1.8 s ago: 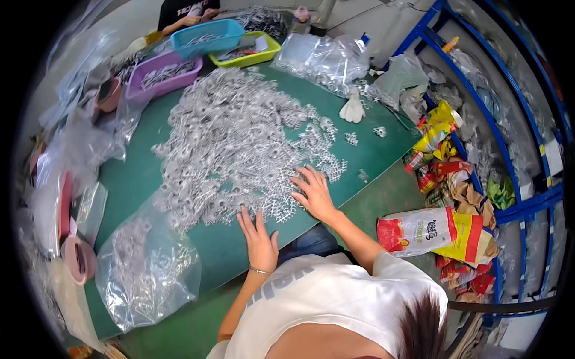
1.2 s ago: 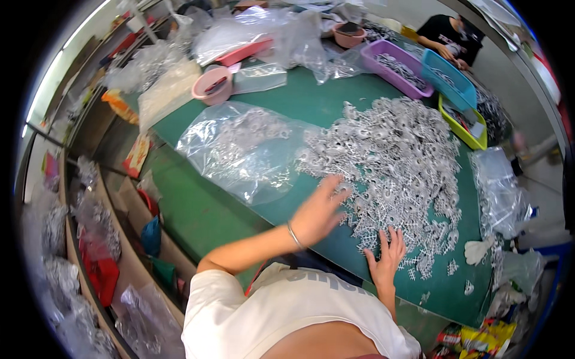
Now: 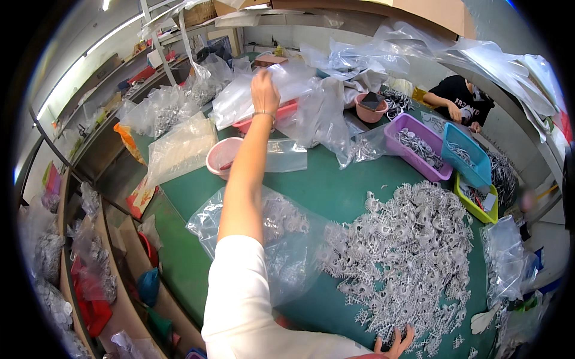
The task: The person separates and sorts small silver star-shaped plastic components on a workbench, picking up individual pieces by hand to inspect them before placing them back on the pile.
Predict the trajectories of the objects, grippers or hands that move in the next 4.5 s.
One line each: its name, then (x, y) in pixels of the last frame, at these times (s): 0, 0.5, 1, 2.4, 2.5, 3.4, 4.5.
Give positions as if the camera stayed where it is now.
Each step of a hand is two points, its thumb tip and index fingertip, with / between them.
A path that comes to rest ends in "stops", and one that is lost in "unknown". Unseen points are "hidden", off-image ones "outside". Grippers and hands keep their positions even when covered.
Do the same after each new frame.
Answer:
empty clear plastic bag: (270, 88) (324, 111) (328, 157) (327, 167) (332, 170) (325, 150) (350, 185)
left hand: (273, 84)/(271, 74) (260, 71)/(260, 65) (289, 172)/(284, 160) (315, 221)/(323, 211) (316, 214)/(321, 210) (316, 174)/(308, 155) (373, 329)/(383, 314)
right hand: (379, 340)/(397, 330) (382, 339)/(396, 330) (379, 336)/(391, 328) (415, 329)/(415, 316) (413, 334)/(414, 320) (414, 329)/(422, 321) (421, 326)/(424, 325)

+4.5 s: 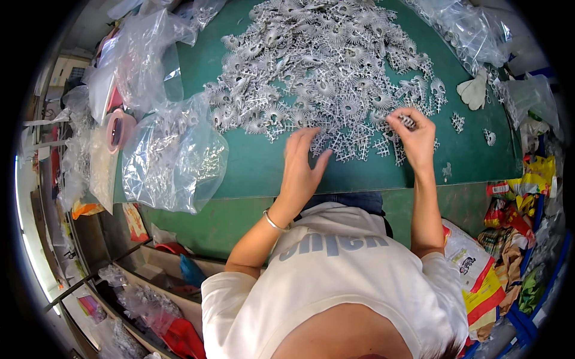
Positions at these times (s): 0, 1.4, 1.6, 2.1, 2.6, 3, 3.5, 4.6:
small bunch of silver plastic pieces: (406, 121) (362, 153) (380, 149) (383, 109) (379, 150) (385, 148) (370, 155) (331, 177)
silver branched plastic piece: hidden hidden hidden hidden (354, 149) (348, 154) (338, 154) hidden
left hand: (327, 153)/(321, 129) (352, 168)/(349, 153) (348, 169)/(351, 157) (334, 164)/(338, 152) (353, 165)/(347, 138) (338, 163)/(351, 144) (347, 164)/(347, 142) (341, 161)/(350, 154)
right hand: (389, 119)/(392, 117) (366, 161)/(352, 137) (380, 143)/(370, 134) (370, 108)/(379, 107) (362, 146)/(357, 149) (373, 146)/(363, 139) (375, 146)/(365, 139) (387, 122)/(384, 114)

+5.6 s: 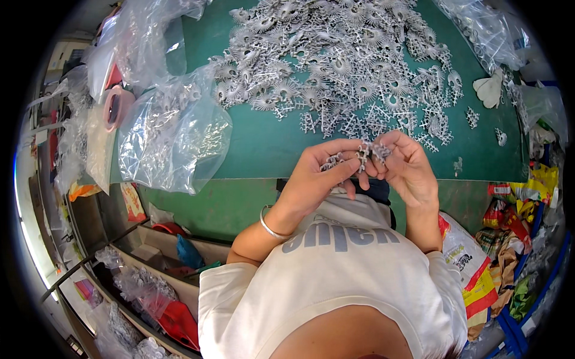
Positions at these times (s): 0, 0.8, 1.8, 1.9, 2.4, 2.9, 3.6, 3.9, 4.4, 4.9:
small bunch of silver plastic pieces: (332, 163) (319, 165) (320, 172) (323, 185) (323, 174) (326, 179) (319, 191) stops
silver branched plastic piece: (364, 154) (341, 146) (356, 151) (358, 153) (357, 152) (359, 156) (354, 160) stops
left hand: (356, 160)/(368, 146) (344, 158)/(347, 136) (344, 163)/(357, 145) (335, 150)/(359, 149) (305, 119)/(360, 148) (302, 117)/(366, 150) (295, 124)/(360, 150) (296, 129)/(352, 152) (296, 131)/(350, 151) (311, 142)/(349, 150)
right hand: (389, 160)/(379, 138) (380, 157)/(377, 139) (368, 157)/(361, 131) (370, 157)/(360, 134) (375, 156)/(369, 137) (385, 150)/(375, 126) (377, 166)/(369, 132) (374, 171)/(366, 135) (375, 172)/(367, 134) (379, 162)/(368, 131)

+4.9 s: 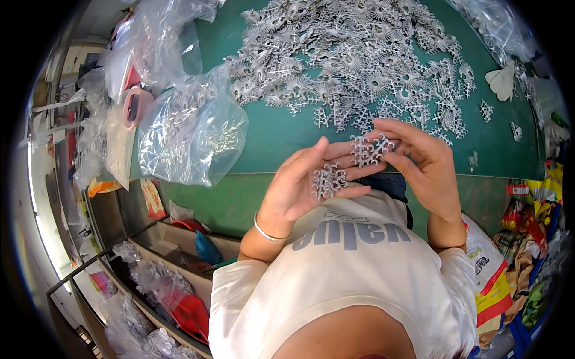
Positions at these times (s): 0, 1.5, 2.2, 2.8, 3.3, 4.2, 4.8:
small bunch of silver plastic pieces: (329, 180) (348, 185) (346, 186) (341, 184) (338, 183) (333, 177) (330, 169)
left hand: (320, 132)/(361, 142) (354, 161)/(366, 166) (351, 161)/(363, 169) (344, 158)/(357, 160) (343, 157)/(354, 158) (336, 151)/(347, 151) (331, 141)/(343, 141)
right hand: (389, 153)/(376, 121) (363, 98)/(365, 91) (359, 101)/(356, 91) (376, 94)/(376, 91) (403, 102)/(398, 94) (367, 84)/(369, 79) (398, 81)/(401, 76)

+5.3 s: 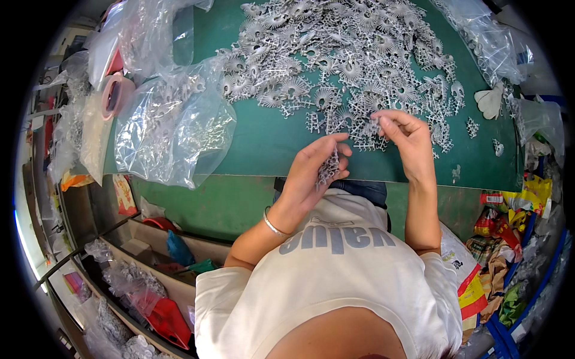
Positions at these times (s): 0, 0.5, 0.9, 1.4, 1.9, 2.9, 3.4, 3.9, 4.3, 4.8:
small bunch of silver plastic pieces: (328, 169) (335, 181) (334, 180) (331, 178) (327, 182) (317, 189) (317, 192) (315, 191) (317, 189) (319, 187)
silver branched plastic piece: (374, 127) (366, 155) (369, 162) (376, 167) (366, 175) (361, 182) (361, 183) (361, 184) (360, 185) (352, 180)
left hand: (329, 140)/(344, 137) (351, 159)/(361, 151) (354, 170)/(361, 157) (357, 179)/(357, 151) (357, 188)/(345, 164) (351, 191)/(342, 169) (352, 193)/(343, 172) (353, 193)/(342, 174) (353, 194)/(340, 171) (339, 168)/(345, 159)
right hand: (380, 122)/(373, 116) (368, 157)/(361, 137) (369, 173)/(364, 147) (371, 175)/(373, 149) (366, 185)/(366, 162) (361, 188)/(359, 170) unknown

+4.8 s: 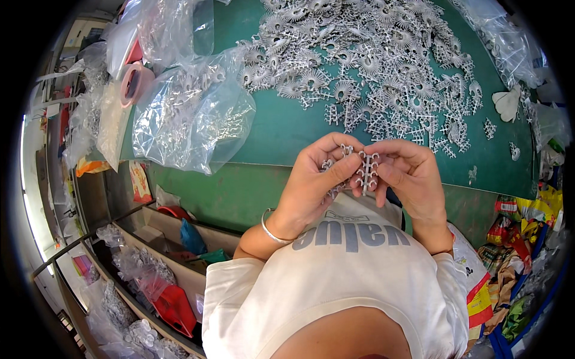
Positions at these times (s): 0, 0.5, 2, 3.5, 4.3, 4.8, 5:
small bunch of silver plastic pieces: (334, 176) (337, 177) (339, 185) (343, 162) (345, 164) (370, 134) (371, 135)
silver branched plastic piece: (367, 171) (372, 165) (388, 155) hidden hidden hidden hidden
left hand: (355, 158)/(362, 149) (330, 135)/(367, 139) (294, 126)/(372, 135) (350, 138)/(358, 137) (355, 141)/(363, 132) (391, 132)/(390, 118) (389, 132)/(391, 123)
right hand: (378, 168)/(364, 150) (383, 160)/(369, 142) (401, 150)/(387, 131) (383, 114)/(391, 103) (431, 101)/(431, 98) (405, 114)/(403, 109) (401, 121)/(400, 115)

